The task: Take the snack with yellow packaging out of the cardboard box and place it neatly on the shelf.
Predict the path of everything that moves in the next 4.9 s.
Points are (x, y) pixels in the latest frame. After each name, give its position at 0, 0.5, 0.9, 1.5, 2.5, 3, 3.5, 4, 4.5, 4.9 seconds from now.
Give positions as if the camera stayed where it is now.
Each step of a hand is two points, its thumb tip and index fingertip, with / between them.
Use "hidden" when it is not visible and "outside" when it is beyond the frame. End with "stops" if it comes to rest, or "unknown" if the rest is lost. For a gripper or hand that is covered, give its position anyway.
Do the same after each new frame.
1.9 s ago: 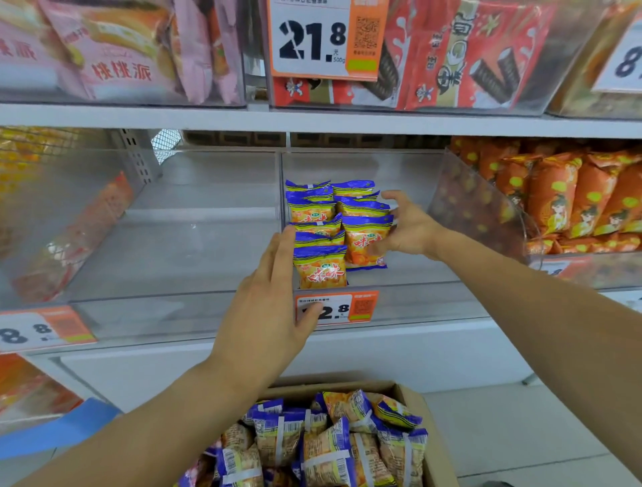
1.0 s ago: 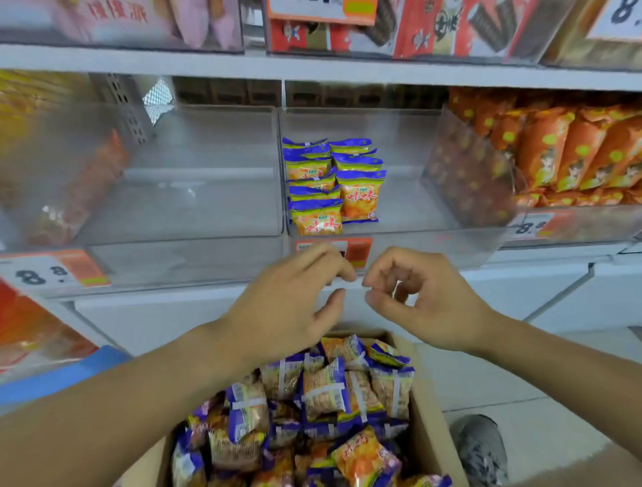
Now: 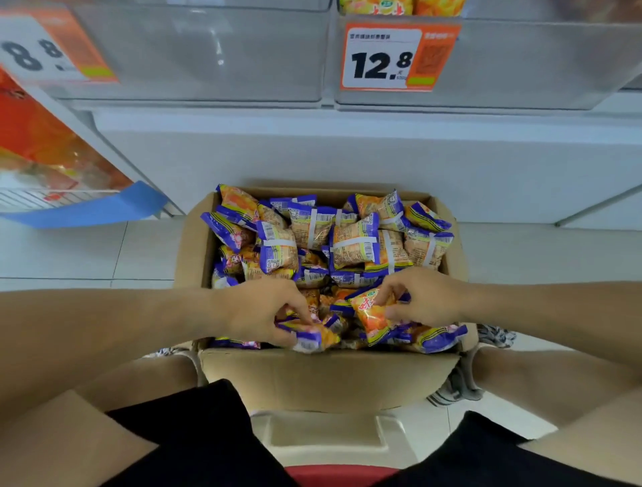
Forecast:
yellow snack packet with blue edges: (373, 313) (375, 319) (385, 245) (416, 136) (421, 89) (418, 91) (465, 62) outside outside (451, 6)
yellow snack packet with blue edges: (307, 335) (297, 362) (330, 244) (340, 122) (361, 62) (383, 52) (413, 28) outside outside outside
left hand: (299, 341)/(312, 322) (297, 375)/(302, 303) (342, 267)/(333, 226) (350, 169)/(340, 95) (411, 141)/(386, 51) (403, 136)/(413, 49) (460, 127)/outside (369, 38)/outside (373, 45)/outside (369, 47)/outside
right hand: (382, 314)/(376, 302) (378, 334)/(373, 279) (399, 263)/(385, 224) (430, 178)/(416, 118) (431, 143)/(433, 61) (448, 122)/(445, 64) (454, 142)/outside outside (498, 17)/outside (447, 47)/outside

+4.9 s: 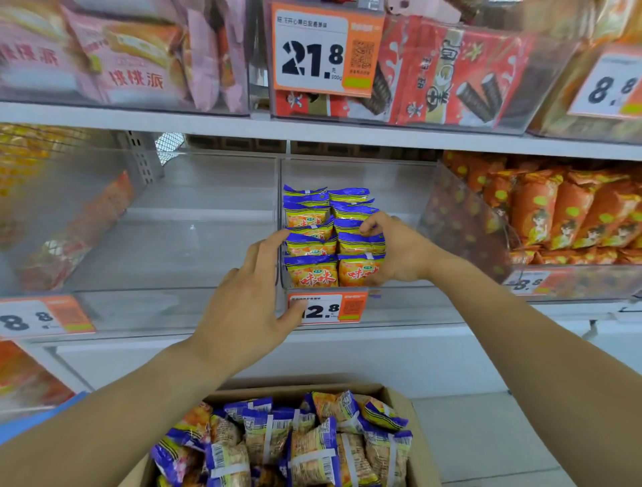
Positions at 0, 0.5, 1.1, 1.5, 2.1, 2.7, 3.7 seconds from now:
yellow snack packet with blue edges: (312, 455) (312, 455) (312, 455) (312, 455) (312, 455) (307, 462) outside
left hand: (306, 302)/(288, 233) (304, 302)/(286, 233) (302, 303)/(285, 230) (302, 300)/(284, 228) (288, 287)/(280, 239) outside/(217, 470) outside/(217, 476)
right hand: (365, 285)/(361, 233) (372, 280)/(368, 241) (312, 281)/(312, 250) (315, 277)/(321, 252) (329, 233)/(336, 219) outside/(295, 451) (315, 469)/(320, 471)

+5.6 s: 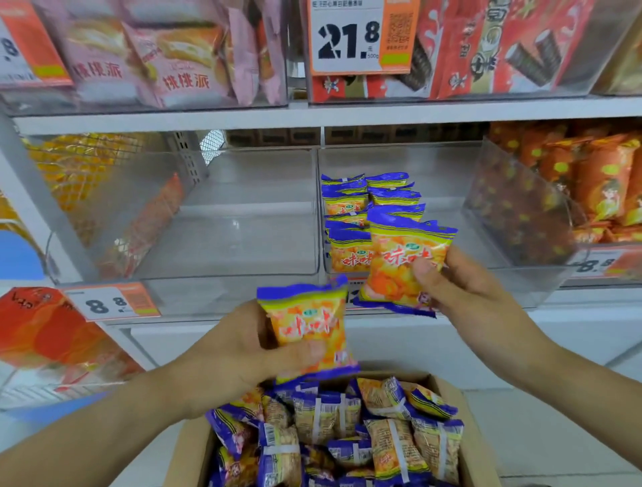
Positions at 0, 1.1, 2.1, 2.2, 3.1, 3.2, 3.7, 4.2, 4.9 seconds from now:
yellow snack packet with blue edges: (405, 263) (359, 321) (455, 219) (486, 182) (432, 201) stops
yellow snack packet with blue edges: (309, 331) (311, 308) (416, 204) (454, 166) (429, 180) (425, 179) (431, 179) stops
yellow snack packet with blue edges: (397, 451) (397, 451) (397, 451) (397, 451) (397, 451) (397, 451) (397, 451) (390, 454) (381, 458)
yellow snack packet with blue edges: (280, 453) (280, 453) (280, 453) (280, 453) hidden hidden hidden hidden (291, 464)
left hand: (328, 332)/(316, 327) (359, 361)/(336, 298) (385, 278)/(356, 214) (371, 274)/(343, 204) (366, 280)/(347, 217) (364, 281)/(346, 219) (360, 266)/(347, 215) (337, 453)/(335, 448) (287, 483)/(294, 410)
right hand: (417, 266)/(396, 248) (382, 335)/(372, 268) (462, 236)/(473, 164) (480, 203)/(509, 141) (431, 212)/(452, 180) (429, 210)/(447, 185) (462, 199)/(466, 193) (374, 474)/(375, 454) (383, 486)/(379, 429)

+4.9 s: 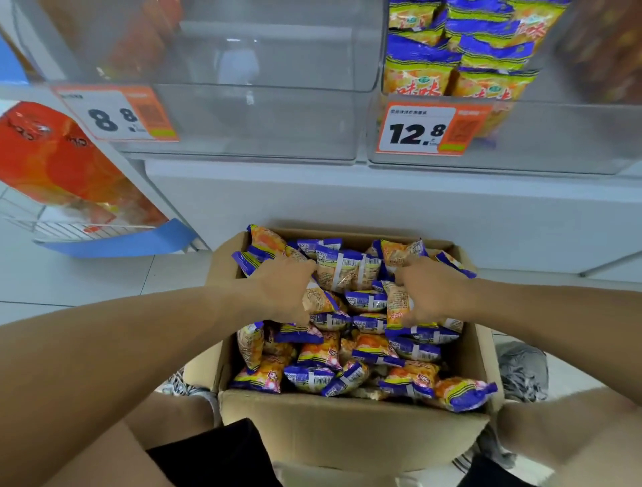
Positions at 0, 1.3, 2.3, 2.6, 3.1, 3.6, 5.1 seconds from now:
yellow snack packet with blue edges: (399, 304) (454, 160) (432, 136) (438, 151) (450, 128) (444, 113) (620, 1)
yellow snack packet with blue edges: (317, 299) (377, 177) (365, 138) (375, 124) (399, 82) (401, 60) outside
left hand: (310, 315)/(317, 261) (376, 203)/(368, 172) (413, 176)/(394, 142) (402, 184)/(392, 123) (394, 101)/(415, 92) (447, 172)/(427, 84) (424, 126)/(420, 55)
right hand: (396, 325)/(397, 285) (462, 167)/(452, 134) (473, 142)/(469, 104) (458, 175)/(460, 77) (470, 142)/(467, 77) (475, 123)/(466, 49) (611, 19)/outside

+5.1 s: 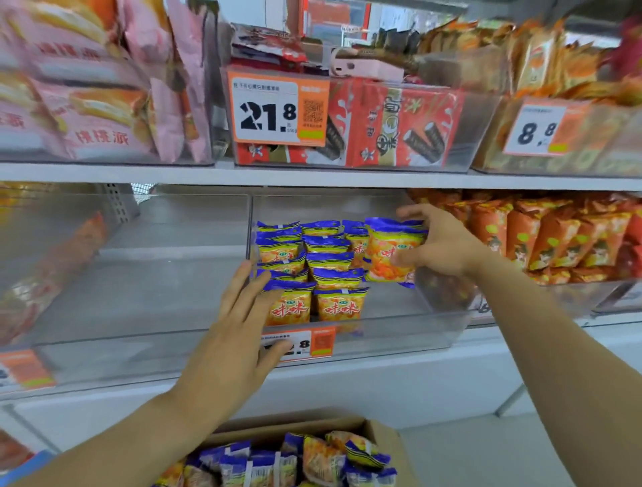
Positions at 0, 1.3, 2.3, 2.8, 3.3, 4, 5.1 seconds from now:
yellow snack packet with blue edges: (393, 253) (372, 272) stops
yellow snack packet with blue edges: (379, 232) (370, 249) stops
yellow snack packet with blue edges: (371, 479) (371, 479) (371, 479) outside outside outside (279, 408)
yellow snack packet with blue edges: hidden hidden hidden (278, 470) outside outside (231, 417)
left hand: (291, 341)/(280, 291) (290, 334)/(282, 312) (328, 435)/(339, 433) outside/(283, 434) outside outside (231, 427)/(246, 382)
right hand: (393, 261)/(397, 217) (378, 271)/(368, 245) (342, 449)/(345, 443) outside/(357, 443) outside/(342, 475) outside (293, 428)/(279, 387)

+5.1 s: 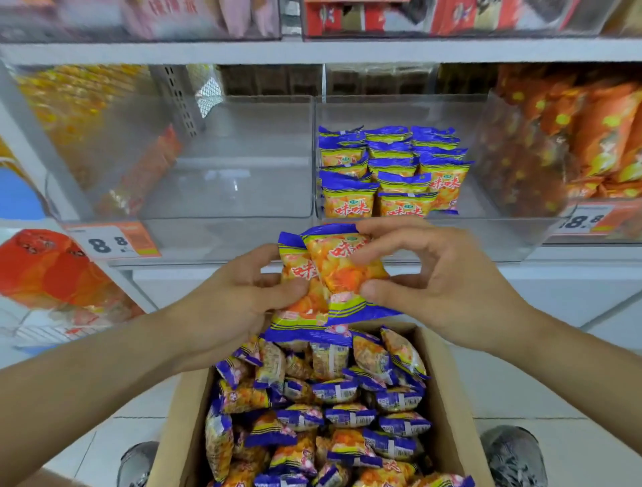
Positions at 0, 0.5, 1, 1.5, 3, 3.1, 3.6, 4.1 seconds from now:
yellow snack packet with blue edges: (348, 273) (339, 270) (330, 252) (372, 283) (456, 206) stops
yellow snack packet with blue edges: (301, 289) (308, 259) (306, 241) (344, 271) (455, 180) stops
left hand: (304, 288)/(314, 260) (348, 272)/(330, 238) (334, 266)/(328, 216) (368, 303)/(349, 246) (355, 234)/(324, 171) (356, 236)/(325, 173) (367, 221)/(339, 181) (317, 365)/(314, 355)
right hand: (360, 291)/(349, 256) (338, 310)/(345, 240) (336, 273)/(355, 212) (373, 311)/(358, 232) (464, 215)/(457, 160) (465, 210)/(463, 163) (479, 131)/(487, 112) (361, 358)/(360, 351)

